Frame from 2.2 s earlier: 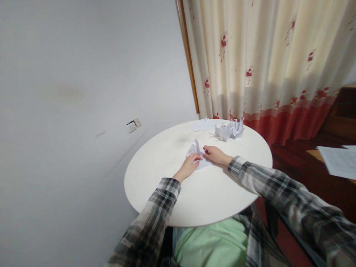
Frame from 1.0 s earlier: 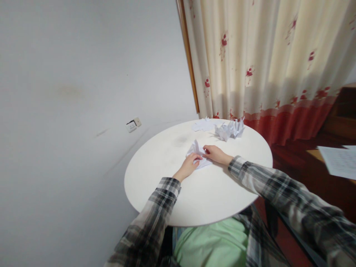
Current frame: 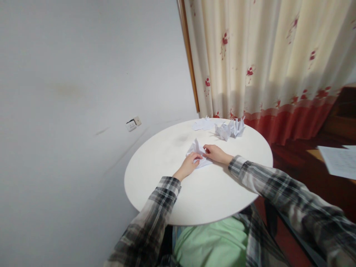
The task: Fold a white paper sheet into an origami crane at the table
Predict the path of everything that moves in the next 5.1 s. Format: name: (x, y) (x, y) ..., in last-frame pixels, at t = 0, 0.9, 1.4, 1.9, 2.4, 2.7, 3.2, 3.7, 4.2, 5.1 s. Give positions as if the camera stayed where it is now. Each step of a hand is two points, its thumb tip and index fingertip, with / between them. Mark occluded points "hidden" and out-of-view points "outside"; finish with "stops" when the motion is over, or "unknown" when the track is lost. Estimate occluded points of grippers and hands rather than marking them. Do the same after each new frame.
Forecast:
partly folded white paper sheet: (199, 153) (199, 153) (199, 153) (199, 153) (199, 153) (199, 153) (199, 153) (199, 153) (199, 155) (199, 164)

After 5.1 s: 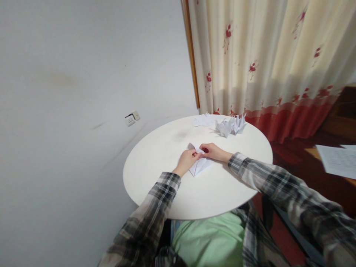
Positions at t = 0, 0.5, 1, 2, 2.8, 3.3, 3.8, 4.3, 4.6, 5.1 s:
left hand: (201, 154)/(199, 158) (199, 151)/(198, 157) (201, 154)/(197, 161) (199, 152)/(195, 158) (197, 150)/(195, 156) (197, 148)/(195, 152) (197, 150)/(188, 138) (190, 147)/(191, 145) stops
right hand: (200, 157)/(201, 153) (200, 157)/(199, 153) (200, 156)/(200, 153) (200, 153)/(201, 152) (199, 154)/(199, 151) (201, 152)/(201, 151) (202, 149)/(202, 148) (202, 149)/(202, 148) stops

